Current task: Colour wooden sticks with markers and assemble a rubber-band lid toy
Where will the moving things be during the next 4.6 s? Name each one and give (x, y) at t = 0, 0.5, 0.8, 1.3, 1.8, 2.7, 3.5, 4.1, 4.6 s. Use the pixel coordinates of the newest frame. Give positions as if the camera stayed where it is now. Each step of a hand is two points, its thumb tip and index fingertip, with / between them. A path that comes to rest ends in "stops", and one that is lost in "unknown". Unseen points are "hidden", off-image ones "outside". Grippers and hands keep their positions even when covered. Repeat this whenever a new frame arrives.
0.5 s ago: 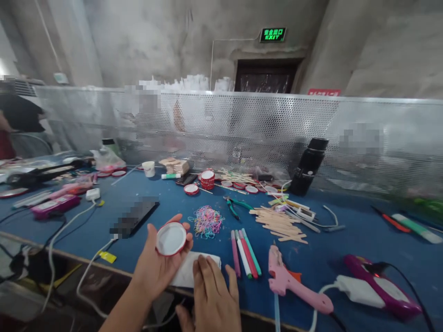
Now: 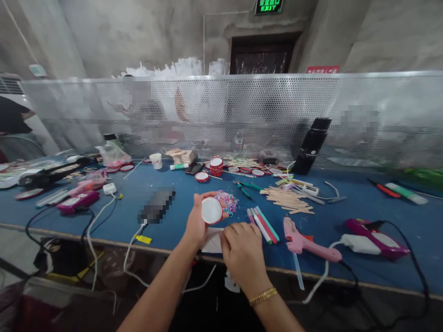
red jar lid with white inside: (212, 210) (213, 217) (210, 211) (196, 204) (193, 203) (179, 232) (186, 246) (198, 250) (203, 248)
purple-pink rubber band: hidden hidden hidden hidden hidden hidden (212, 230) (209, 247) hidden
left hand: (195, 188)/(214, 194) (205, 191)/(218, 203) (197, 190)/(216, 198) (177, 195)/(201, 191) (170, 196)/(195, 189) (158, 220)/(183, 213) (190, 233)/(190, 226) (209, 240)/(209, 248) (205, 239)/(209, 246)
right hand: (222, 232)/(222, 242) (219, 228)/(222, 238) (223, 226)/(224, 237) (242, 215)/(240, 217) (245, 208)/(242, 210) (206, 205)/(209, 205) (215, 228)/(214, 233) (219, 246)/(216, 253) (208, 275)/(195, 289)

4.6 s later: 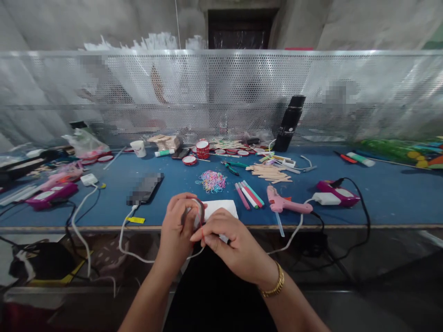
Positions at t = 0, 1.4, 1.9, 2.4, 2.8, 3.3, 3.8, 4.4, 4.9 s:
red jar lid with white inside: (195, 214) (207, 219) (202, 216) (196, 207) (196, 206) (199, 207) (206, 212) (183, 195) (184, 189)
purple-pink rubber band: hidden (207, 220) (203, 216) (201, 220) (204, 221) (201, 205) (210, 208) (187, 191) hidden
left hand: (197, 206)/(201, 212) (202, 202)/(202, 208) (196, 200)/(196, 204) (188, 194)/(188, 198) (188, 193)/(187, 197) (192, 194)/(192, 198) (219, 229)/(203, 194) (196, 201)/(178, 182) (188, 187)/(179, 176)
right hand: (202, 233)/(191, 245) (199, 238)/(207, 207) (195, 232)/(205, 214) (208, 232)/(204, 235) (210, 233)/(203, 232) (213, 224)/(215, 207) (218, 223)/(218, 203) (233, 187)/(230, 189) (223, 176)/(224, 178)

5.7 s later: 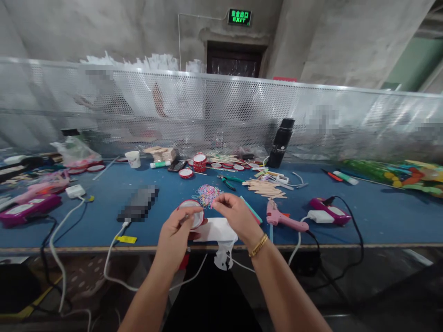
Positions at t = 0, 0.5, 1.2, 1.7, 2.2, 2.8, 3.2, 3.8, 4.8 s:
red jar lid with white inside: (192, 214) (196, 216) (204, 226) (205, 229) (205, 215) (208, 215) (207, 215) (199, 203) (201, 211)
purple-pink rubber band: hidden hidden hidden hidden hidden hidden hidden (201, 202) (204, 210)
light pink rubber band: (210, 205) (208, 223) (210, 247) (216, 243) (209, 216) (207, 216) (207, 217) (198, 205) (202, 211)
left hand: (200, 211)/(201, 210) (206, 220)/(206, 224) (212, 233)/(211, 231) (207, 221)/(203, 213) (206, 205)/(207, 199) (206, 205)/(208, 203) (206, 205)/(205, 203) (195, 195)/(192, 192) (197, 202)/(194, 198)
right hand: (212, 202)/(212, 206) (210, 223)/(212, 227) (213, 256)/(205, 249) (205, 259)/(217, 213) (200, 231)/(208, 195) (203, 230)/(207, 201) (204, 231)/(207, 204) (204, 229)/(200, 232) (221, 229)/(216, 217)

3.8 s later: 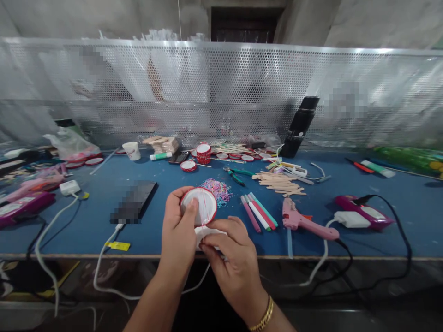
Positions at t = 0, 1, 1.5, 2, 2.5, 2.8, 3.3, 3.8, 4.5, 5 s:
red jar lid with white inside: (199, 207) (202, 216) (214, 235) (215, 238) (215, 237) (215, 230) (209, 217) (203, 219) (202, 227) (204, 228)
purple-pink rubber band: (202, 205) (207, 215) (219, 234) (220, 236) (221, 236) (221, 229) (215, 216) (208, 217) (208, 225) (210, 226)
light pink rubber band: (199, 210) (204, 216) (213, 234) (215, 238) (213, 237) (213, 230) hidden hidden hidden hidden
left hand: (195, 197)/(191, 192) (197, 206)/(194, 200) (206, 215)/(206, 216) (208, 218)/(209, 219) (209, 216)/(211, 219) (211, 216)/(213, 210) (218, 231)/(212, 198) (213, 229)/(204, 200) (209, 240)/(202, 207) (210, 242)/(206, 209)
right hand: (206, 241)/(200, 246) (227, 242)/(221, 227) (231, 234)/(226, 222) (230, 237)/(225, 226) (230, 236)/(224, 225) (233, 227)/(228, 218) (227, 224)/(222, 207) (228, 220)/(223, 202) (211, 193)/(208, 194) (209, 194)/(207, 197)

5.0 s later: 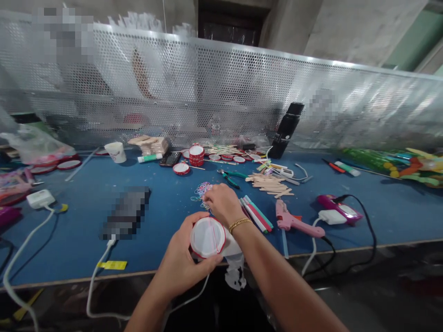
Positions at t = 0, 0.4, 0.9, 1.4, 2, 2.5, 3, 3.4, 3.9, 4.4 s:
red jar lid with white inside: (208, 238) (208, 238) (208, 237) (206, 236) (206, 234) (206, 234) (206, 234) (205, 234) (211, 232) (196, 235)
left hand: (215, 252)/(209, 218) (214, 251)/(207, 217) (215, 253)/(208, 218) (216, 250)/(207, 216) (216, 248)/(205, 215) (216, 247)/(205, 215) (218, 247)/(207, 215) (217, 246)/(205, 213) (219, 260)/(214, 210) (182, 257)/(209, 215)
right hand: (207, 199)/(205, 202) (209, 197)/(206, 199) (211, 197)/(208, 200) (216, 197)/(210, 194) (216, 196)/(211, 195) (219, 199)/(215, 200) (216, 211)/(214, 215) (215, 200)/(217, 206) (215, 206)/(218, 213) (226, 200)/(221, 211)

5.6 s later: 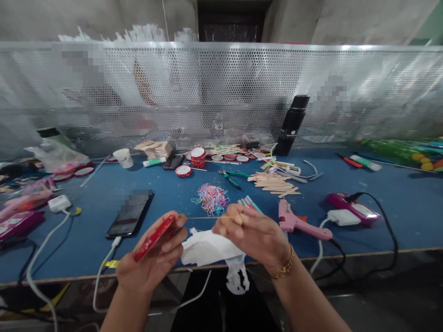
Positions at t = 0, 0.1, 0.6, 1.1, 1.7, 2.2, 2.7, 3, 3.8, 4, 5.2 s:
red jar lid with white inside: (154, 237) (168, 243) (190, 224) (200, 233) (207, 235) (200, 231) (189, 215) (189, 215) (207, 241) (208, 243) (216, 229)
purple-pink rubber band: hidden hidden (197, 220) (206, 230) (212, 233) (204, 229) (194, 212) (194, 212) (216, 238) (216, 240) (224, 227)
light pink rubber band: hidden hidden hidden hidden hidden hidden hidden hidden (201, 241) (200, 243) (212, 229)
yellow rubber band: (223, 218) (219, 239) (224, 207) (209, 231) (204, 234) (194, 235) (188, 225) (189, 223) (209, 244) (208, 245) (218, 231)
left hand: (129, 255)/(176, 217) (144, 264)/(185, 221) (206, 233)/(187, 206) (198, 220)/(198, 211) (199, 226)/(197, 217) (189, 222)/(182, 222) (180, 212)/(172, 210) (182, 212)/(173, 210) (190, 215)/(199, 219) (190, 215)/(199, 222) (212, 246)/(211, 210)
right hand: (237, 215)/(238, 225) (230, 234)/(225, 243) (218, 224)/(215, 197) (198, 268)/(205, 205) (193, 264)/(201, 216) (193, 259)/(202, 221) (195, 240)/(196, 244) (197, 240)/(191, 239) (223, 225)/(212, 218) (223, 225)/(211, 220) (234, 215)/(223, 211)

